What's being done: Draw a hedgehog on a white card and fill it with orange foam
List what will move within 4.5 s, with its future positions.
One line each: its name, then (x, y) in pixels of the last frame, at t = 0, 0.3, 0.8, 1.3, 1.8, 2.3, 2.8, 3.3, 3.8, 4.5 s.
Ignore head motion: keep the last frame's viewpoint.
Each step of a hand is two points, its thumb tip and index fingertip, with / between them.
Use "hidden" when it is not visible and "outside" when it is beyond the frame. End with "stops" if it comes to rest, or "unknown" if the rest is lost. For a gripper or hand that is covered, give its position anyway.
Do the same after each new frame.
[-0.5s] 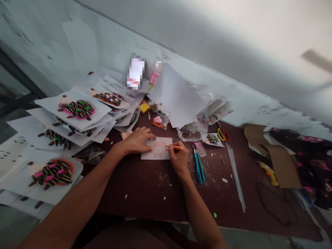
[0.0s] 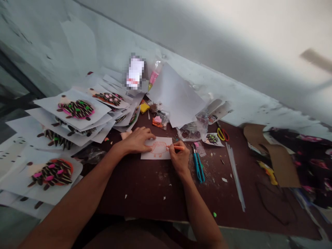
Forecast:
orange marker pen: (175, 147) (175, 147) (174, 148) (166, 150) (166, 150) (169, 150) (170, 150) (170, 149) (172, 149) (173, 149)
right hand: (171, 144)/(171, 150) (171, 144)/(171, 150) (171, 145)/(170, 151) (161, 147)/(162, 151) (162, 147)/(162, 152) (164, 146)/(163, 152) (165, 146)/(165, 152) (165, 146)/(166, 152) (168, 146)/(169, 152) (169, 146)/(170, 152)

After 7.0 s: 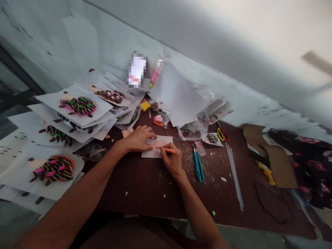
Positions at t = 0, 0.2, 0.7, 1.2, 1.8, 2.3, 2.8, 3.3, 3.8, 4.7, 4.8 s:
orange marker pen: (167, 149) (167, 149) (169, 149) (168, 149) (171, 149) (171, 149) (173, 149) stops
right hand: (161, 146)/(162, 151) (162, 146)/(163, 152) (163, 147)/(164, 153) (164, 147)/(165, 153) (166, 145)/(167, 151) (166, 147)/(166, 153) (169, 145)/(170, 151) (171, 146)/(172, 151) stops

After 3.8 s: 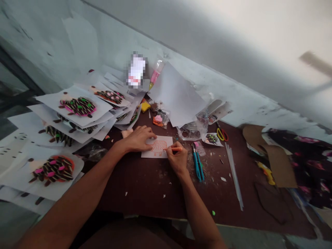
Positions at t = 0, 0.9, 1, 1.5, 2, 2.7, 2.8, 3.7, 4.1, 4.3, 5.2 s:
orange marker pen: (173, 149) (175, 148) (175, 149) (166, 151) (165, 151) (167, 150) (167, 150) (169, 150) (169, 151) (171, 150) (172, 150)
right hand: (169, 147)/(170, 152) (171, 147)/(172, 152) (171, 147)/(172, 152) (161, 148)/(162, 153) (161, 148)/(161, 154) (163, 148)/(164, 153) (163, 147)/(164, 153) (165, 147)/(166, 153) (164, 149)/(166, 155) (167, 148)/(168, 154) (168, 148)/(168, 154)

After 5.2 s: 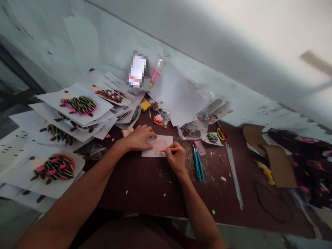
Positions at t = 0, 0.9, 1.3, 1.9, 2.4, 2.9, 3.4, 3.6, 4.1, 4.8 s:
orange marker pen: (172, 149) (178, 147) (187, 148) (184, 155) (184, 157) (185, 156) (186, 155) (187, 154) stops
left hand: (151, 145)/(156, 138) (152, 145)/(156, 139) (151, 138)/(155, 136) (150, 135)/(152, 136) (152, 133)/(155, 134) (151, 133)/(157, 133) (154, 132)/(158, 135) stops
right hand: (168, 148)/(168, 153) (176, 145)/(176, 151) (184, 144)/(182, 152) (179, 150)/(181, 154) (180, 149)/(182, 153) (184, 145)/(183, 148) (177, 146)/(175, 147) (174, 148)/(172, 149) (166, 148)/(165, 151) (170, 147)/(169, 150)

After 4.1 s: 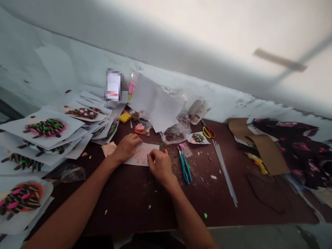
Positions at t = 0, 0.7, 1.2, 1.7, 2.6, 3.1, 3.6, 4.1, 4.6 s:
packet of pale orange foam clay: (109, 149) (109, 149) (109, 149) (109, 149) (109, 149) (112, 148) (115, 148) (112, 150) (130, 133)
left hand: (137, 142)/(142, 144) (136, 141)/(142, 144) (136, 141)/(142, 143) (134, 137)/(139, 137) (126, 131)/(133, 130) (125, 125)/(133, 124) (107, 149)/(114, 140) (107, 153)/(109, 141) (136, 134)/(134, 131)
right hand: (148, 155)/(148, 158) (153, 153)/(153, 156) (154, 154)/(155, 159) (153, 153)/(154, 161) (155, 152)/(153, 152) (158, 151)/(156, 149) (148, 155)/(143, 155) (135, 169)/(131, 170) (137, 160)/(134, 162)

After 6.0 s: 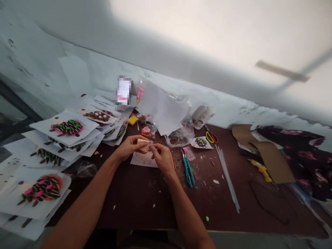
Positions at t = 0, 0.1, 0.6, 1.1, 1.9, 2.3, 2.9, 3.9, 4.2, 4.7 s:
packet of pale orange foam clay: (144, 143) (144, 143) (143, 145) (144, 145) (144, 146) (145, 145) (145, 145) (145, 144) (142, 141) (136, 132)
left hand: (149, 143)/(148, 141) (149, 142)/(148, 142) (150, 146)/(147, 144) (150, 148)/(148, 146) (151, 147)/(149, 148) (149, 142)/(148, 142) (149, 144)/(150, 142) (149, 142)/(149, 140) (149, 141)/(148, 138) (137, 135)/(137, 126)

